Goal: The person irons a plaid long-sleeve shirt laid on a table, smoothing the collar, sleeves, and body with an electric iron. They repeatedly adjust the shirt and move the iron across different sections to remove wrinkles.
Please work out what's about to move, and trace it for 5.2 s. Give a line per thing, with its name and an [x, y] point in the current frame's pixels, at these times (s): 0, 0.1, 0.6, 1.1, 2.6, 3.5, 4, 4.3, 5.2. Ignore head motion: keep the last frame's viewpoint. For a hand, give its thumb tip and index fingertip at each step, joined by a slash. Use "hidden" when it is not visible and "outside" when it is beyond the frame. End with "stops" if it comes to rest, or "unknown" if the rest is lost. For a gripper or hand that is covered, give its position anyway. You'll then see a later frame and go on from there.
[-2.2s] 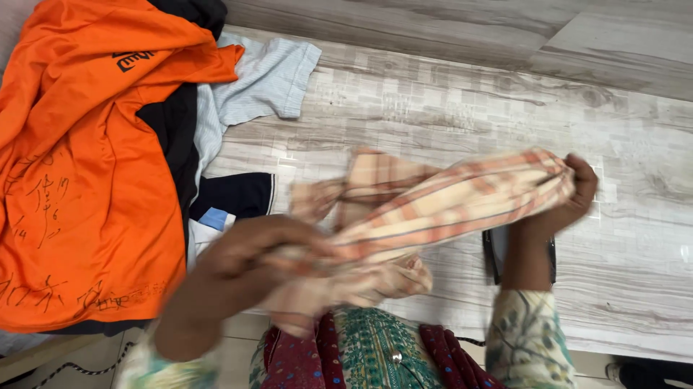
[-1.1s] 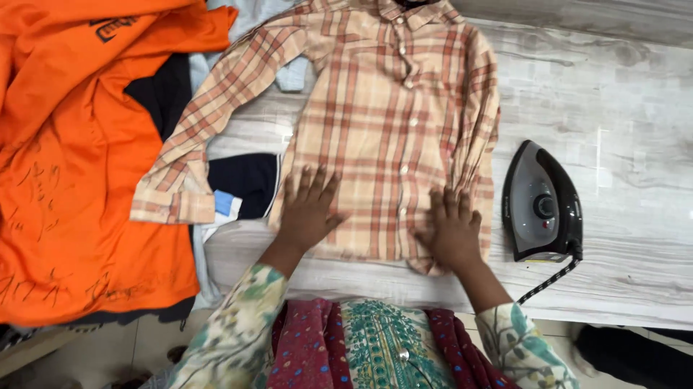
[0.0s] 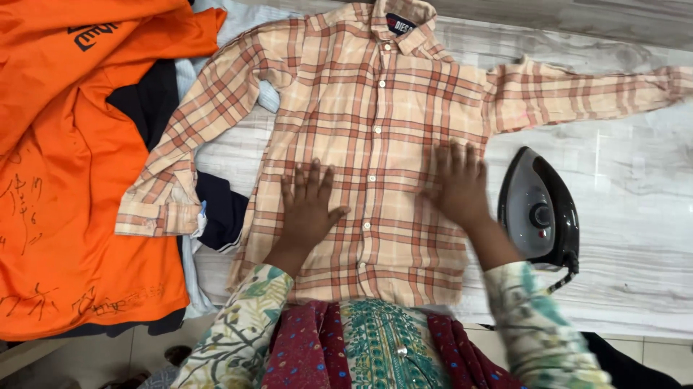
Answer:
peach plaid long-sleeve shirt: [370, 162] [373, 164] [374, 144] [381, 121] [382, 88] [386, 79] [387, 83] [386, 86] [384, 112]
left hand: [350, 206]/[330, 167] [350, 214]/[334, 176] [346, 135]/[325, 100] [338, 32]/outside outside outside outside outside [389, 157]/[381, 121]
right hand: [416, 190]/[436, 143] [409, 207]/[432, 167] [453, 124]/[456, 114] [472, 41]/[485, 41] [510, 38]/[522, 33] [515, 5]/[525, 4] [447, 26]/outside [444, 29]/[489, 1] [421, 170]/[453, 135]

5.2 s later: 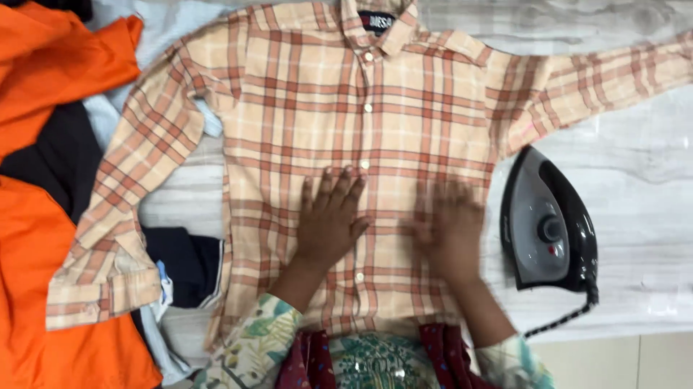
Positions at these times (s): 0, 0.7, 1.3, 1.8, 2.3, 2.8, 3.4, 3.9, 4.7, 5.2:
peach plaid long-sleeve shirt: [363, 162] [361, 193] [374, 201] [345, 189] [335, 195] stops
black and grey electric iron: [549, 225] [573, 238] [590, 243] [514, 149] [483, 128] [506, 125] [559, 135] [588, 143] [618, 137] [622, 133]
left hand: [376, 217]/[361, 175] [400, 249]/[380, 207] [408, 137]/[390, 93] [407, 135]/[368, 94] [421, 125]/[407, 93] [420, 125]/[405, 90] [417, 123]/[403, 90] [417, 125]/[403, 91] [416, 125]/[402, 91] [414, 130]/[399, 96]
right hand: [414, 224]/[445, 182] [564, 239]/[598, 213] [577, 247]/[605, 215] [502, 161]/[502, 103] [477, 135]/[490, 114] [500, 131]/[519, 109] [548, 144]/[572, 128] [583, 150]/[601, 139] [625, 144]/[639, 146] [631, 131]/[649, 132]

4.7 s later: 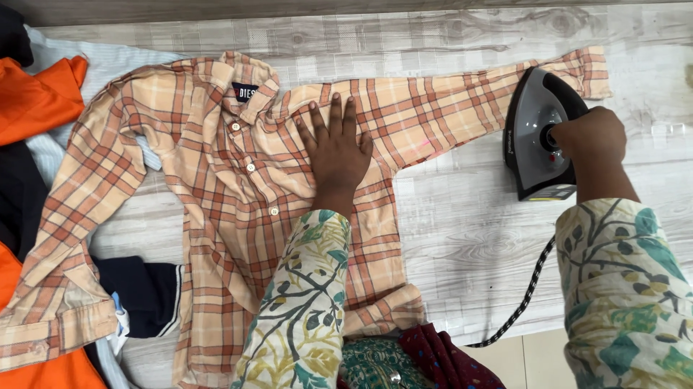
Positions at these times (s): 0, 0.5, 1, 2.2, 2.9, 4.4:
peach plaid long-sleeve shirt: [281, 210] [281, 210] [281, 210] [278, 204] [293, 215] [324, 207]
black and grey electric iron: [547, 135] [552, 131] [588, 127] [432, 114] [546, 169] [397, 171]
left hand: [365, 132]/[349, 100] [363, 137]/[346, 105] [360, 134]/[344, 102] [376, 160]/[332, 121] [414, 198]/[401, 148] [372, 280]/[378, 243]
right hand: [561, 139]/[573, 140] [565, 126]/[582, 126] [599, 127]/[621, 126] [449, 110]/[450, 89] [552, 178]/[577, 165] [412, 168]/[420, 151]

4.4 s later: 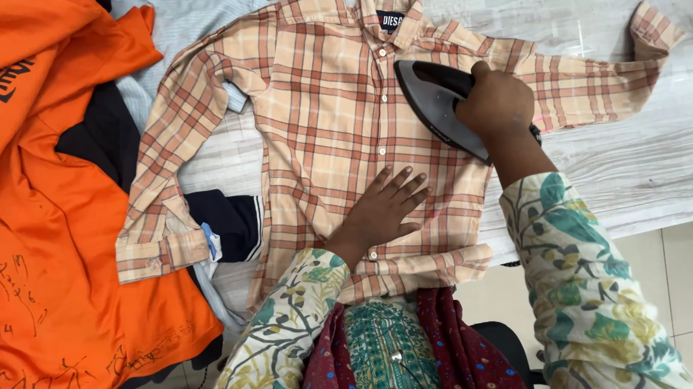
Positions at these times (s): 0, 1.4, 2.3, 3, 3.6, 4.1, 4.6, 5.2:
peach plaid long-sleeve shirt: [368, 151] [372, 144] [372, 144] [415, 153] [430, 156] [435, 164] [425, 171] [425, 171]
black and grey electric iron: [449, 108] [456, 109] [461, 163] [522, 105] [544, 85] [527, 150] [528, 108] [523, 160]
left hand: [421, 228]/[427, 189] [409, 112]/[394, 39] [410, 105]/[390, 35] [429, 136]/[411, 90] [447, 120]/[424, 76] [471, 196]/[429, 137] [470, 200]/[428, 138] [463, 167]/[458, 132]
right hand: [468, 103]/[478, 83] [450, 99]/[471, 97] [459, 161]/[488, 154] [525, 104]/[552, 76] [548, 74]/[570, 53] [536, 154]/[537, 126] [539, 105]/[543, 76] [532, 161]/[522, 141]

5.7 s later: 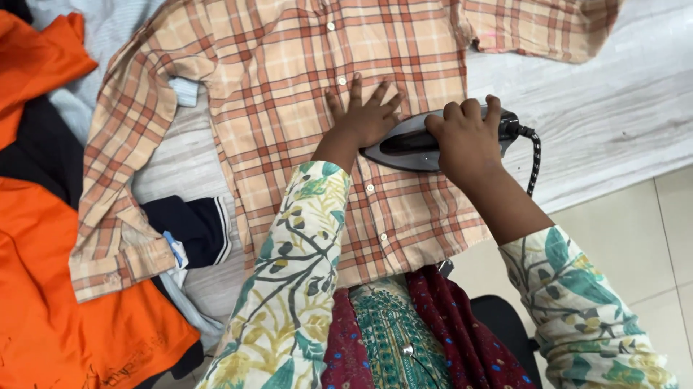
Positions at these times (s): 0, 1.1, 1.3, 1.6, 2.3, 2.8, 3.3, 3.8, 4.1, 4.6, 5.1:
peach plaid long-sleeve shirt: [336, 119] [336, 119] [336, 119] [324, 109] outside stops
black and grey electric iron: [433, 143] [417, 142] [419, 138] [426, 140] [436, 149] [438, 154] [432, 170] [418, 199] [390, 168] [340, 90] outside
left hand: [402, 117]/[402, 93] [376, 86]/[363, 37] [378, 87]/[366, 46] [388, 232]/[395, 209] [421, 136]/[416, 117] [424, 130]/[422, 114] [419, 138]/[416, 113] [404, 153]/[402, 121] [367, 200]/[369, 171] [370, 213]/[372, 176] [383, 182]/[386, 146]
right hand: [453, 139]/[436, 129] [435, 140]/[417, 134] [439, 137]/[422, 129] [442, 138]/[426, 128] [450, 148]/[437, 136] [448, 158]/[428, 140] [445, 178]/[430, 172] [432, 205]/[411, 198] [414, 175]/[410, 153] [345, 90]/[342, 66] outside

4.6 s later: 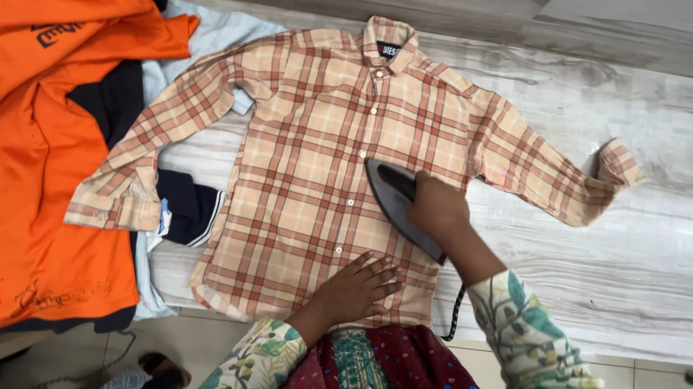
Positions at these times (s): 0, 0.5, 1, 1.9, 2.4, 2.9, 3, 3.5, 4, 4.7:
peach plaid long-sleeve shirt: [341, 178] [341, 178] [341, 178] [341, 178] [341, 178] [341, 178] [341, 178] [341, 178] [404, 104] [413, 119]
black and grey electric iron: [409, 205] [460, 120] [536, 117] [331, 220] [365, 184] [407, 134] [405, 142] [405, 120] [373, 150] [373, 140]
left hand: [387, 314]/[401, 282] [409, 291]/[424, 262] [433, 250]/[437, 224] [328, 263]/[273, 214] [327, 268]/[275, 217] [352, 244]/[304, 202] [364, 228]/[325, 184] [373, 196]/[366, 156] [348, 193]/[344, 179] [335, 45]/[325, 10]
right hand: [414, 208]/[419, 188] [465, 116]/[476, 97] [538, 109]/[563, 92] [339, 244]/[313, 204] [368, 198]/[355, 154] [408, 143]/[406, 99] [404, 152]/[404, 111] [414, 121]/[415, 98] [385, 159]/[383, 140] [384, 148]/[390, 131]

